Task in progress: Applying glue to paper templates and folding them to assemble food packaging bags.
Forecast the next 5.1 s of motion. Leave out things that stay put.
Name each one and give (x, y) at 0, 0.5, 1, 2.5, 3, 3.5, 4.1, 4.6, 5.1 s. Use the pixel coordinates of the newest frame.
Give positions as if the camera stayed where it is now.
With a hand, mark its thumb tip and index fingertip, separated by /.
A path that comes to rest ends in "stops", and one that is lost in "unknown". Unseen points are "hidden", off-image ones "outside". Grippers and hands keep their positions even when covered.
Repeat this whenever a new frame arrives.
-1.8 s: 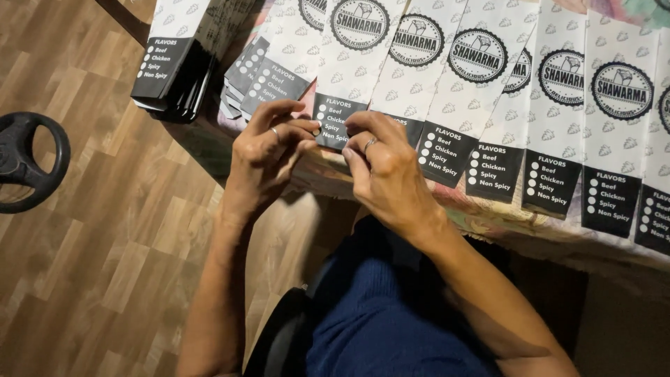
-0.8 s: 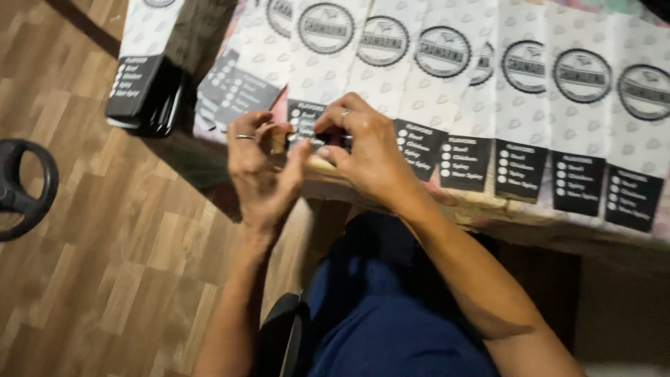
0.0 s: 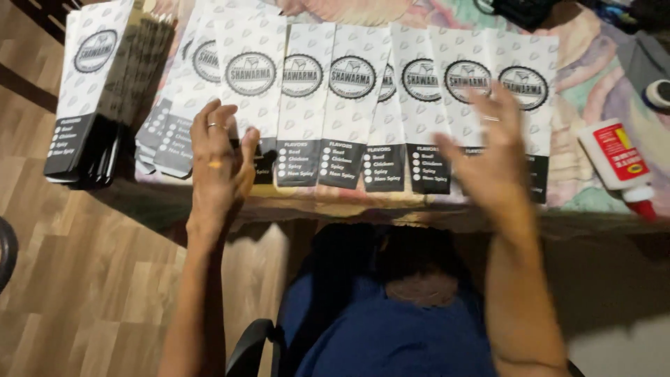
stack of shawarma paper bags: (382, 105) (390, 107) (386, 109) (380, 94) (411, 85) (434, 112) (440, 103) (436, 109) (434, 119)
left hand: (250, 129)/(234, 114) (386, 136)/(347, 99) (399, 115)/(353, 95) (376, 84)/(366, 75) (370, 129)/(352, 98) (364, 112)/(356, 54) (383, 108)/(372, 48) (383, 106)/(377, 55) (388, 116)/(375, 47)
right hand: (434, 136)/(463, 85) (396, 160)/(429, 104) (395, 146)/(425, 89) (477, 99)/(479, 56) (472, 122)/(517, 73) (524, 121)/(544, 102) (615, 91)/(562, 77) (521, 145)/(560, 80) (516, 157)/(573, 80)

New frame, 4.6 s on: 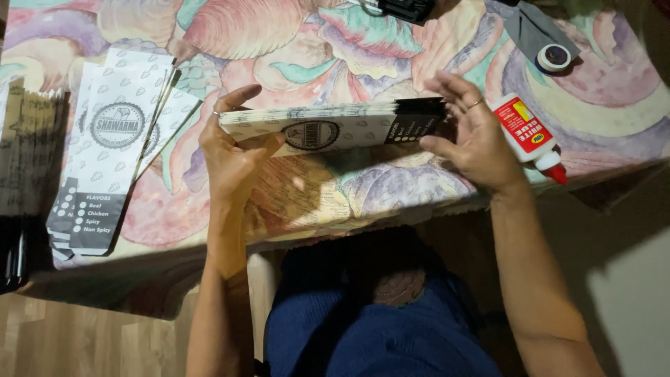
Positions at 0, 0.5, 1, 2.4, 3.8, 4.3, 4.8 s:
stack of shawarma paper bags: (335, 126) (336, 135) (338, 140) (409, 304) (412, 227) (462, 27) outside
left hand: (279, 137)/(257, 91) (284, 146)/(248, 85) (281, 147)/(258, 96) (391, 293)/(401, 286) (362, 248)/(361, 185) (340, 7)/outside outside
right hand: (422, 142)/(440, 73) (424, 153)/(448, 72) (428, 148)/(433, 116) (464, 269)/(481, 220) (501, 171)/(498, 142) unknown

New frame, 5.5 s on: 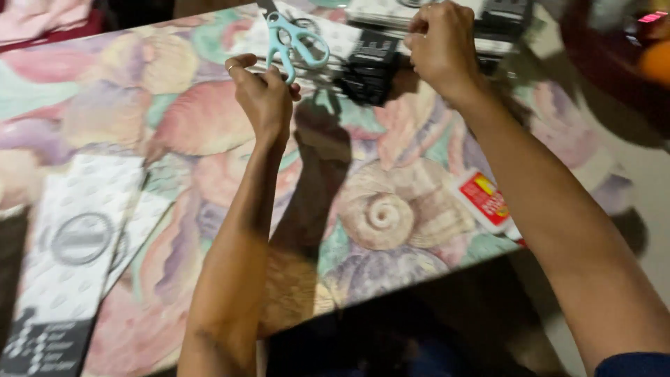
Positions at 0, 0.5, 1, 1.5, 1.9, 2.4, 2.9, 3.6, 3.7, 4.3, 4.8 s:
white glue bottle with red cap: (485, 201) (485, 205) hidden hidden hidden (544, 189) stops
light blue scissors: (290, 40) (312, 60) stops
shawarma paper bag: (73, 267) (73, 267) (81, 255) (219, 217) (349, 207) (370, 206) (363, 203) (363, 198) (363, 197) (385, 192) (391, 192)
shawarma paper bag: hidden hidden hidden hidden (263, 212) (270, 223) (270, 223) (270, 223) (270, 223) (297, 213) (325, 213)
shawarma paper bag: hidden hidden hidden hidden hidden (240, 233) (240, 233) (240, 233) (240, 233) (260, 225) (252, 222)
shawarma paper bag: hidden hidden hidden hidden (223, 227) (220, 231) (220, 231) (220, 231) (220, 231) (235, 214) (274, 180)
left hand: (263, 70)/(255, 64) (269, 103)/(256, 98) (60, 269)/(44, 273) (255, 255)/(201, 236) (319, 255)/(266, 219) (331, 294)/(339, 283) (393, 290)/(395, 283) (385, 276)/(390, 274) (386, 277)/(390, 275) (332, 315)/(333, 261) (282, 237)/(275, 195)
right hand: (409, 42)/(412, 33) (494, 211)/(494, 176) (460, 189)/(456, 151) (431, 213)/(419, 187) (333, 271)/(304, 250) (406, 260)/(387, 253) (404, 288)/(405, 276) (408, 271)/(413, 267) (406, 272)/(403, 272) (428, 264)/(413, 261) (354, 310)/(346, 299)

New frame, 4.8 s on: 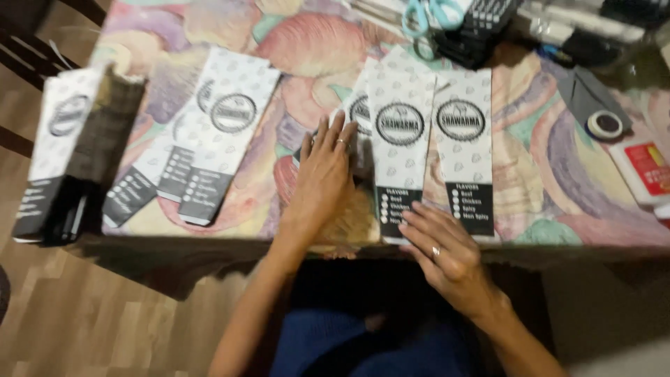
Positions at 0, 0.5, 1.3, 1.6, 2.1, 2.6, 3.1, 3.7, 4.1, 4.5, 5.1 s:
shawarma paper bag: (400, 150) (420, 163) (404, 143) (404, 143) (404, 143) (404, 143) (408, 144) (416, 150) (420, 151) (418, 151) (424, 152)
shawarma paper bag: (323, 149) (315, 147) (360, 150) stops
shawarma paper bag: (351, 120) (342, 81) (313, 124) (296, 136) (297, 139) stops
left hand: (348, 169)/(354, 127) (331, 165)/(306, 132) (332, 192)/(329, 162) (335, 199)/(315, 166) (351, 240)/(352, 233) (350, 227)/(347, 225) (354, 232)/(373, 208) (427, 242)/(424, 231) (427, 232)/(422, 229) (412, 230)/(420, 225) (304, 221)/(308, 198)
right hand: (401, 244)/(399, 229) (433, 248)/(427, 232) (372, 238)/(372, 226) (355, 244)/(357, 225) (362, 238)/(361, 234) (368, 229)/(373, 228) (424, 226)/(418, 218) (431, 238)/(431, 231) (433, 230)/(437, 231) (445, 227)/(437, 225) (429, 232)/(433, 226)

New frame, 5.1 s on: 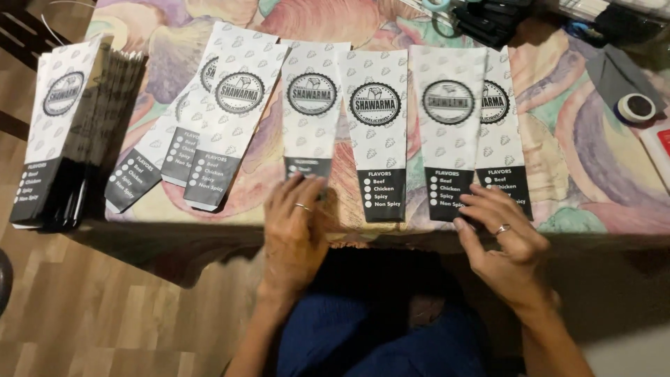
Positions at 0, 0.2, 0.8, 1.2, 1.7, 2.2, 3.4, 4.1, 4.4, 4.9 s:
shawarma paper bag: (310, 124) (323, 129) (325, 133) (325, 132) (323, 132) (330, 134) (342, 139) stops
shawarma paper bag: (231, 120) (231, 120) (231, 120) (231, 120) (236, 119) (279, 131) (289, 129) (301, 128) stops
shawarma paper bag: (196, 103) (196, 103) (196, 103) (196, 103) (196, 103) (196, 103) (196, 103) (235, 127) stops
left hand: (320, 205)/(325, 181) (336, 208)/(341, 188) (325, 221)/(321, 212) (318, 212)/(316, 206) (249, 197)/(249, 179) (290, 214)/(279, 195) (275, 212)/(275, 200) (269, 220)/(250, 192) (239, 227)/(227, 204) (230, 211)/(229, 209)
right hand: (452, 218)/(457, 212) (460, 213)/(456, 207) (327, 223)/(330, 215) (337, 214)/(341, 213) (339, 217)/(319, 208) (336, 217)/(319, 207) (287, 211)/(291, 208) (305, 211)/(297, 200) (265, 217)/(256, 209) (241, 212)/(249, 212)

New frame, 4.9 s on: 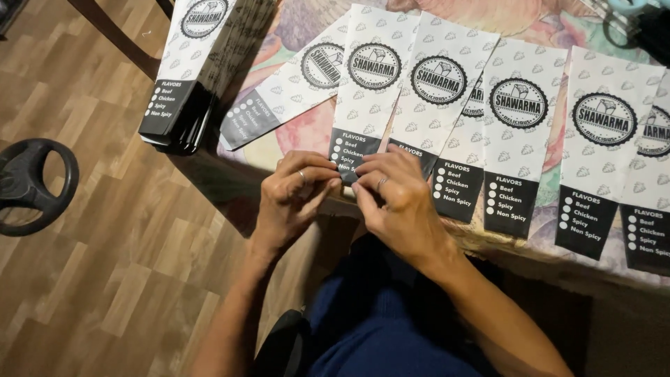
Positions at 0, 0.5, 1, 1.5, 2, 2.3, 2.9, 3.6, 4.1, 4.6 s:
shawarma paper bag: (296, 84) (296, 88) (311, 93) (305, 92) (310, 92) (312, 91) (334, 90) (349, 93) stops
left hand: (340, 180)/(340, 178) (301, 144)/(297, 131) (320, 155)/(310, 127) (282, 180)/(287, 163) (284, 172)/(287, 166) (288, 163)/(285, 159) (287, 163)/(293, 143) (621, 223)/(634, 211) (645, 273)/(643, 251) (637, 274)/(632, 265)
right hand: (351, 184)/(359, 186) (358, 188)/(351, 178) (360, 191)/(352, 178) (281, 188)/(286, 174) (293, 178)/(304, 175) (301, 169)/(310, 170) (322, 177)/(314, 158) outside outside outside

